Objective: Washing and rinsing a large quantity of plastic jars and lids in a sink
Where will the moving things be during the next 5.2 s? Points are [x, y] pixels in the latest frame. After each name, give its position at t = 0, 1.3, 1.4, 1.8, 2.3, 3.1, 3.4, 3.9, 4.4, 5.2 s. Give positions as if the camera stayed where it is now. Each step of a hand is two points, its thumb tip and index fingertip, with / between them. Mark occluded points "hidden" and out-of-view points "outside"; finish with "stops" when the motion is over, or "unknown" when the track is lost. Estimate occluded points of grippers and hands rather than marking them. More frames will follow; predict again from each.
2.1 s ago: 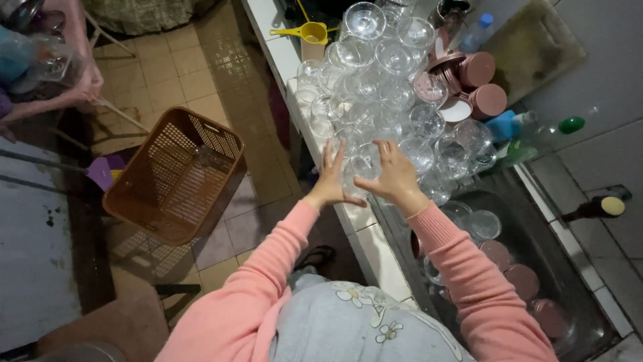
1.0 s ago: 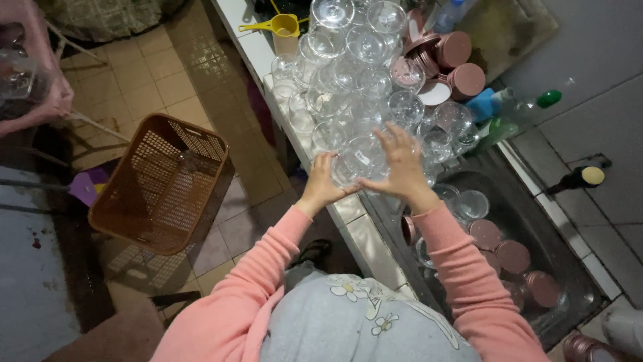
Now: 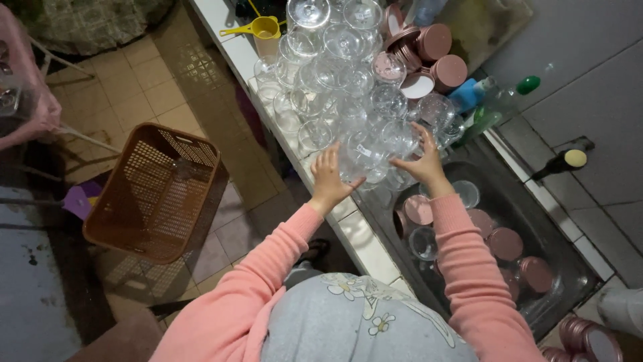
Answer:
clear plastic jar with white label: [362, 153] [374, 153] [375, 153] [379, 154] [384, 152] [385, 140] stops
clear plastic jar: [398, 140] [412, 142] [412, 141] [415, 139] [426, 144] stops
clear plastic jar with small sticker: [434, 192] [434, 192] [434, 192] [434, 192] [434, 192] [434, 192] [434, 192] [434, 192] [434, 192] [449, 196]
small clear plastic jar: [423, 242] [423, 242] [423, 242] [423, 242] [423, 242] [423, 242] [423, 242] [423, 242] [428, 249] [450, 241]
left hand: [366, 180]/[339, 142] [372, 181]/[350, 145] [373, 180]/[351, 144] [376, 182]/[360, 145] [385, 178]/[365, 139] [369, 169]/[354, 165] [348, 186]/[327, 163] [348, 191]/[325, 162] [358, 197]/[349, 172] [443, 219]/[437, 202]
right hand: [392, 162]/[414, 122] [410, 181]/[432, 152] [407, 172]/[433, 144] [399, 165]/[433, 134] [408, 166]/[450, 138] [406, 175]/[452, 144] [378, 146]/[389, 127] [412, 172]/[418, 156] [435, 255]/[454, 239] [479, 251]/[480, 255]

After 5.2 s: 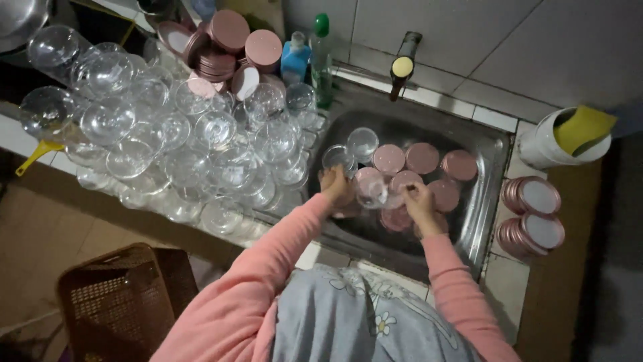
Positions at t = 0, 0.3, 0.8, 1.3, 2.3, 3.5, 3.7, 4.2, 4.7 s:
clear plastic jar with small sticker: [339, 162] [337, 159] [384, 127] [372, 121] [378, 125] [376, 129] [372, 135] [394, 133] [186, 108]
small clear plastic jar: [374, 192] [403, 181] [401, 180] [401, 180] [401, 180] [401, 180] [401, 180] [401, 180] hidden
left hand: [353, 180]/[340, 167] [342, 173]/[345, 168] [374, 113]/[375, 114] [362, 125]/[358, 125] [376, 145]/[376, 139] [360, 135]/[357, 144] [359, 146]/[359, 151] [351, 209]/[355, 179] [217, 264]/[232, 242]
right hand: [400, 185]/[403, 186] [416, 174]/[422, 172] [408, 43]/[391, 63] [392, 34]/[388, 73] [392, 28]/[393, 73] [392, 121]/[407, 89] [405, 117]/[422, 90] [382, 149]/[401, 102] [186, 134]/[160, 71]

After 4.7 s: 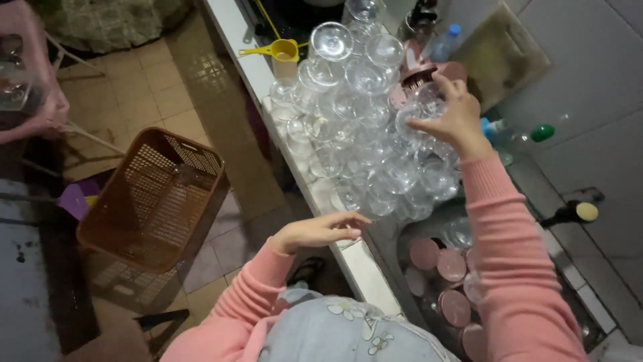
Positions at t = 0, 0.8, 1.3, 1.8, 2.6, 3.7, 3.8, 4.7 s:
clear plastic jar with small sticker: [422, 111] [416, 85] stops
small clear plastic jar: hidden hidden [474, 283] [468, 270] [435, 279] [433, 278] [440, 276] [503, 244]
left hand: [358, 233]/[369, 225] [369, 228]/[376, 221] [460, 295]/[463, 294] [475, 293]/[482, 242] [432, 293]/[434, 255] [429, 292]/[432, 257] [441, 288]/[437, 258] [511, 273]/[506, 221]
right hand: [407, 127]/[433, 76] [429, 130]/[479, 75] [465, 281]/[503, 265] [485, 255]/[503, 218] [448, 158]/[434, 114] [448, 149]/[458, 94] [465, 146]/[484, 100] [508, 272]/[547, 227]

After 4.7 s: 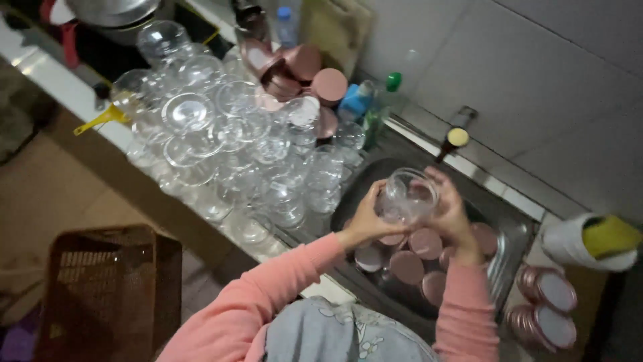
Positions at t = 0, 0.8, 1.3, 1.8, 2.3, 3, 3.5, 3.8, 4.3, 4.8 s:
small clear plastic jar: [407, 198] [418, 183] [412, 185] [422, 178] [420, 180] [419, 182] [433, 192] [423, 185] [402, 201] [396, 153]
left hand: [412, 230]/[393, 180] [428, 164]/[429, 175] [411, 205]/[405, 165] [430, 198]/[414, 159] [415, 201]/[409, 165] [430, 190]/[424, 173] [431, 199]/[438, 196] [439, 192]/[414, 188] [405, 179]/[398, 196] [396, 231]/[389, 251]
right hand: [410, 229]/[428, 169] [438, 150]/[432, 136] [444, 149]/[435, 136] [446, 151]/[437, 138] [447, 153]/[440, 138] [451, 150]/[448, 136] [452, 144]/[441, 140] [451, 142]/[444, 139] [436, 159]/[445, 176] [385, 157]/[419, 129]

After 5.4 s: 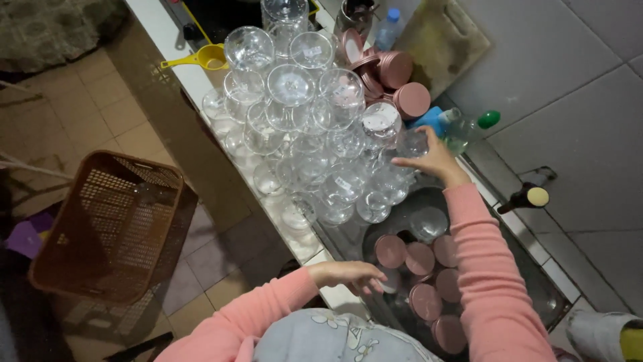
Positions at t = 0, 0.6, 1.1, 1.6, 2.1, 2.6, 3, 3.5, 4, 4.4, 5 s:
tall clear plastic jar with sticker: [428, 223] [428, 223] [427, 233] [436, 232] [452, 234] [466, 234] [439, 222] [475, 222] [480, 227] [449, 225] [471, 221]
left hand: [383, 273]/[386, 281] [384, 260]/[387, 261] [396, 280]/[396, 280] [423, 237]/[420, 242] [462, 212]/[450, 206] [486, 226]/[495, 214] [462, 236]/[467, 211] [486, 236]/[510, 199] [498, 251]/[488, 184] [467, 227]/[459, 192] [479, 208]/[482, 220]
right hand: [393, 162]/[415, 132] [445, 180]/[450, 181] [420, 244]/[435, 243] [430, 237]/[446, 249] [461, 237]/[457, 253] [466, 260]/[465, 260] [476, 293]/[473, 280] [511, 190]/[525, 190] [522, 210]/[513, 204] stops

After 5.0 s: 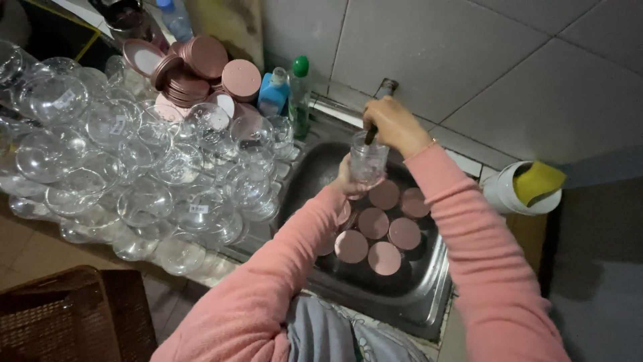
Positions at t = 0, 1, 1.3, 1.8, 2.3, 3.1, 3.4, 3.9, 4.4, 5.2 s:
tall clear plastic jar with sticker: [368, 159] [350, 172] [326, 204] [276, 214] [304, 192] [281, 204] [255, 209] [247, 209] [241, 206] [237, 207]
round yellow faucet knob: [377, 116] [371, 117] [367, 127] stops
left hand: [361, 148]/[371, 156] [361, 191]/[358, 149] [352, 230]/[313, 174] [298, 262]/[246, 199] [272, 199]/[244, 151] [251, 181]/[221, 148] [243, 188]/[225, 148] [237, 186]/[232, 146] [216, 229]/[215, 188] [219, 233]/[209, 188]
right hand: [379, 136]/[370, 131] [358, 127]/[369, 113] [312, 237]/[316, 173] [281, 245]/[263, 195] [310, 210]/[310, 166] [287, 228]/[281, 180] [262, 236]/[258, 183] [254, 238]/[246, 184] [247, 233]/[246, 182] [252, 247]/[252, 176]

